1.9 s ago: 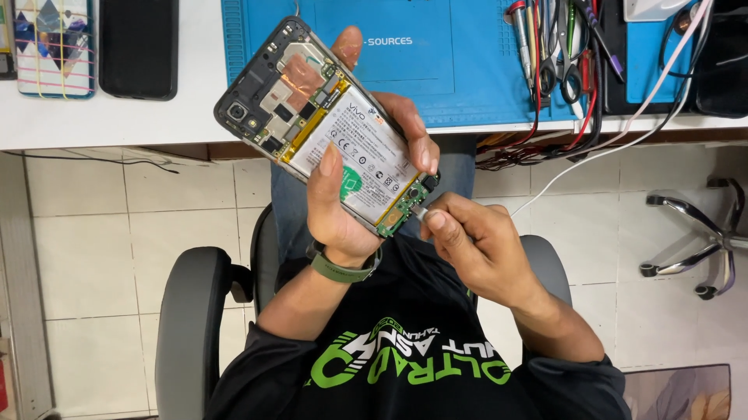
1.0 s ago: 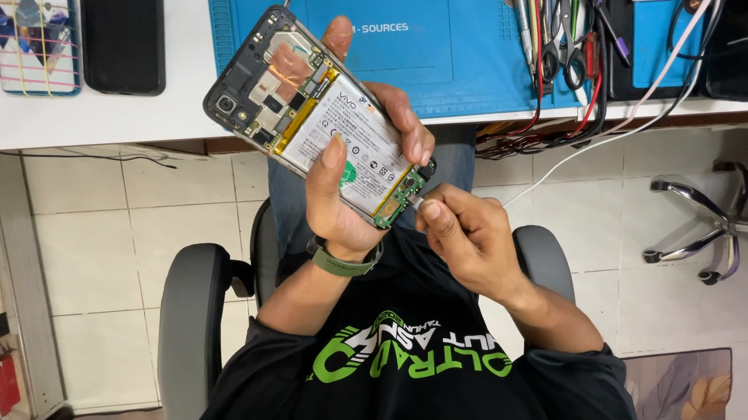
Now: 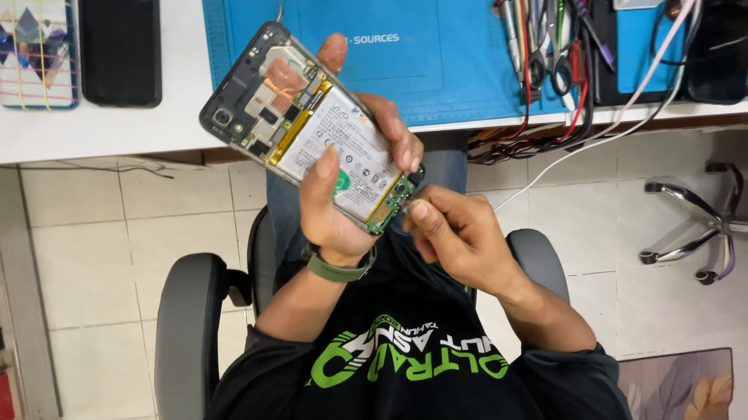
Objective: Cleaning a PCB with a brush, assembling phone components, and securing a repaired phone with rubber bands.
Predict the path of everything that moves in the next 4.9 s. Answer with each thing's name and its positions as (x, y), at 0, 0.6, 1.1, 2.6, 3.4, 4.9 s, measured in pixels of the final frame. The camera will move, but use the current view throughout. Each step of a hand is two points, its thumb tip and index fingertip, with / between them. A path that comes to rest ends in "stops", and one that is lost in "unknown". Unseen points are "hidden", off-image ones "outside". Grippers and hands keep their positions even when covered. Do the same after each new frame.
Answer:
black Vivo phone with exposed battery: (312, 128) (348, 118) (340, 130) (344, 125) (434, 234) (431, 137)
white charging cable: (547, 170) (587, 158) (576, 166) (577, 160) (580, 208) (559, 198)
left hand: (330, 154)/(336, 50) (388, 163)/(367, 73) (408, 226)/(362, 110) (401, 209)/(371, 106) (429, 303)/(447, 227) (452, 229)/(376, 98)
right hand: (418, 204)/(414, 231) (423, 193)/(424, 206) (444, 224)/(436, 195) (429, 220)/(429, 231) (448, 213)/(451, 209) (401, 281)/(389, 258)

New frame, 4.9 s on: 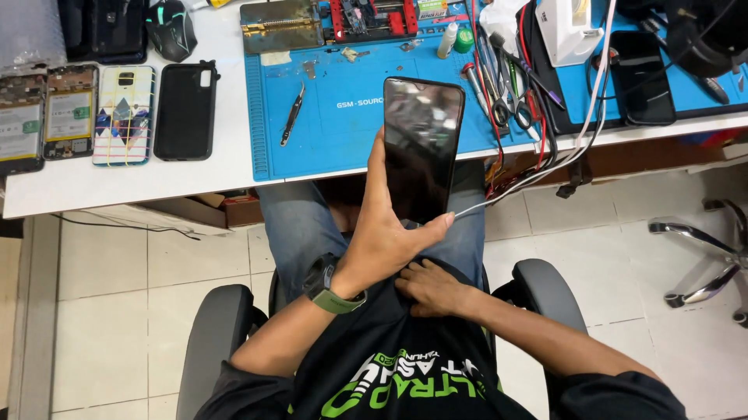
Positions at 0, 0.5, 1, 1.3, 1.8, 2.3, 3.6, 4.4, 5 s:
black Vivo phone with exposed battery: (421, 149) (396, 112) (367, 113) (279, 126) (210, 99) (161, 88) (139, 93) (145, 95) (198, 104)
white charging cable: (526, 183) (516, 183) (478, 173) (401, 169) (376, 138) (371, 125) (343, 143) (318, 141) (296, 166)
curved black tweezers: (292, 114) (292, 114) (292, 114) (293, 117) (294, 122) (458, 94) (459, 109) stops
small thin brown strip: hidden hidden hidden hidden hidden (270, 85) (278, 99) (275, 86) (280, 86)
left hand: (446, 220)/(378, 127) (429, 163)/(357, 96) (402, 160)/(327, 100) (351, 164)/(263, 125) (307, 147)/(196, 116) (273, 144)/(159, 113) (252, 148)/(138, 112) (253, 142)/(130, 113) (280, 144)/(164, 108)

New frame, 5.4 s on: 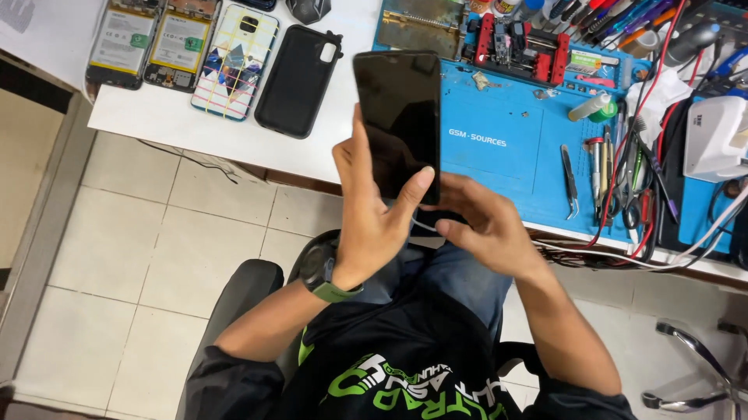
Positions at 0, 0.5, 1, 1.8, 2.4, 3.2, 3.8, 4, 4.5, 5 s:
black Vivo phone with exposed battery: (401, 126) (476, 152) (473, 162) (480, 173) (517, 174) (509, 163) stops
white charging cable: (428, 226) (520, 287) (545, 287) (539, 289) (521, 277) (589, 225) stops
white patterned phone with rubber bands: (235, 63) (235, 63) (235, 63) (235, 63) (235, 63) (235, 63) (237, 60) (205, 50) (164, 99) (24, 109)
black phone case: (298, 82) (298, 82) (298, 82) (298, 82) (298, 82) (298, 82) (298, 82) (298, 82) (283, 66) (200, 71)
left hand: (432, 179)/(348, 112) (461, 192)/(450, 150) (453, 211)/(446, 183) (465, 213)/(436, 205) (481, 209)/(456, 218) (282, 99)/(264, 81) (268, 120)/(192, 51) (250, 98)/(197, 55) (112, 95)/(177, 46) outside/(51, 61)
right hand: (436, 218)/(431, 174) (477, 207)/(470, 186) (478, 211)/(473, 202) (490, 213)/(493, 213) (530, 213)/(537, 211) (525, 193)/(522, 191) (436, 193)/(437, 185) (425, 197)/(422, 187) (298, 139)/(283, 111) (278, 8)/outside

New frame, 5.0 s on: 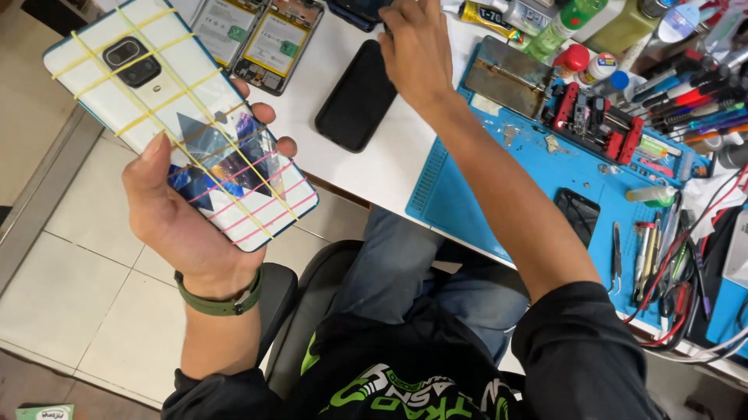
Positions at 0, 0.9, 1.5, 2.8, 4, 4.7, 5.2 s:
white patterned phone with rubber bands: (181, 123) (146, 126) (166, 118) (217, 120) (440, 219) (510, 313) (525, 317)
black phone case: (359, 96) (359, 96) (359, 96) (340, 85) hidden hidden hidden
black phone back cover: (360, 9) (371, 52) (361, 97) (338, 77) (355, 86) stops
left hand: (162, 143)/(208, 74) (143, 150)/(191, 80) (164, 146)/(206, 85) (184, 137)/(234, 78) (393, 196)/(498, 200) (555, 416)/(522, 266) outside/(521, 259)
right hand: (381, 33)/(381, 11) (363, 103)/(372, 111) (352, 149)/(360, 134) (345, 92)/(370, 70) (468, 292)/(452, 275) (551, 370)/(583, 357) (556, 380)/(557, 364)

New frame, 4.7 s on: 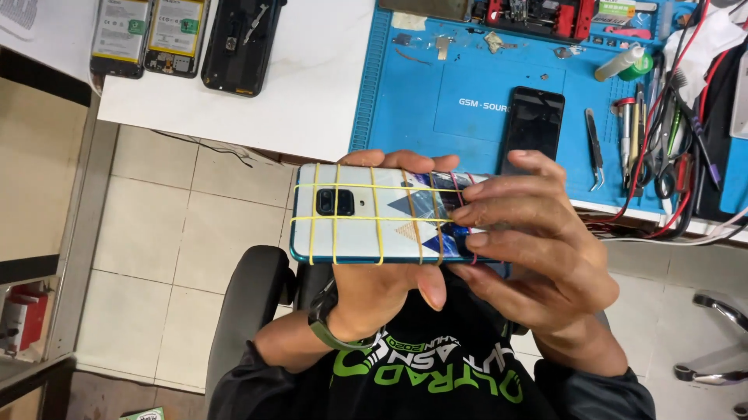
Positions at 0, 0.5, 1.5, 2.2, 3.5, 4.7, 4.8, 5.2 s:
white patterned phone with rubber bands: (397, 216) (408, 217) (387, 277) (356, 253) (410, 254) (356, 243) (360, 242) (348, 232)
left hand: (439, 305)/(381, 160) (436, 314)/(374, 153) (417, 283)/(411, 254) (383, 255)/(381, 236) (455, 253)/(435, 233) (365, 245)/(341, 201) (365, 246)/(351, 206) (355, 235)/(364, 206)
right hand: (457, 265)/(480, 242) (459, 273)/(455, 256) (457, 262)/(461, 233) (402, 254)/(409, 228) (437, 208)/(434, 194) (444, 277)/(437, 263) (444, 276)/(439, 263) (464, 250)/(458, 230)

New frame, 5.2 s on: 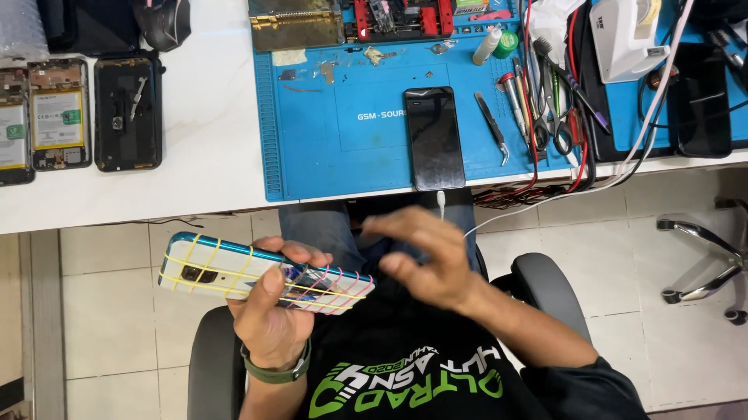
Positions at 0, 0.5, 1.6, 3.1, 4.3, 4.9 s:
white patterned phone with rubber bands: (267, 274) (274, 260) (317, 247) (309, 257) (318, 305) (374, 340)
left hand: (274, 275)/(278, 243) (287, 258)/(283, 225) (268, 232)/(331, 182) (304, 246)/(287, 204) (334, 311)/(323, 278) (395, 321)/(366, 253)
right hand: (382, 259)/(376, 240) (419, 205)/(435, 174) (375, 294)/(370, 289) (436, 262)/(432, 199) (396, 278)/(386, 262) (384, 296)/(387, 279)

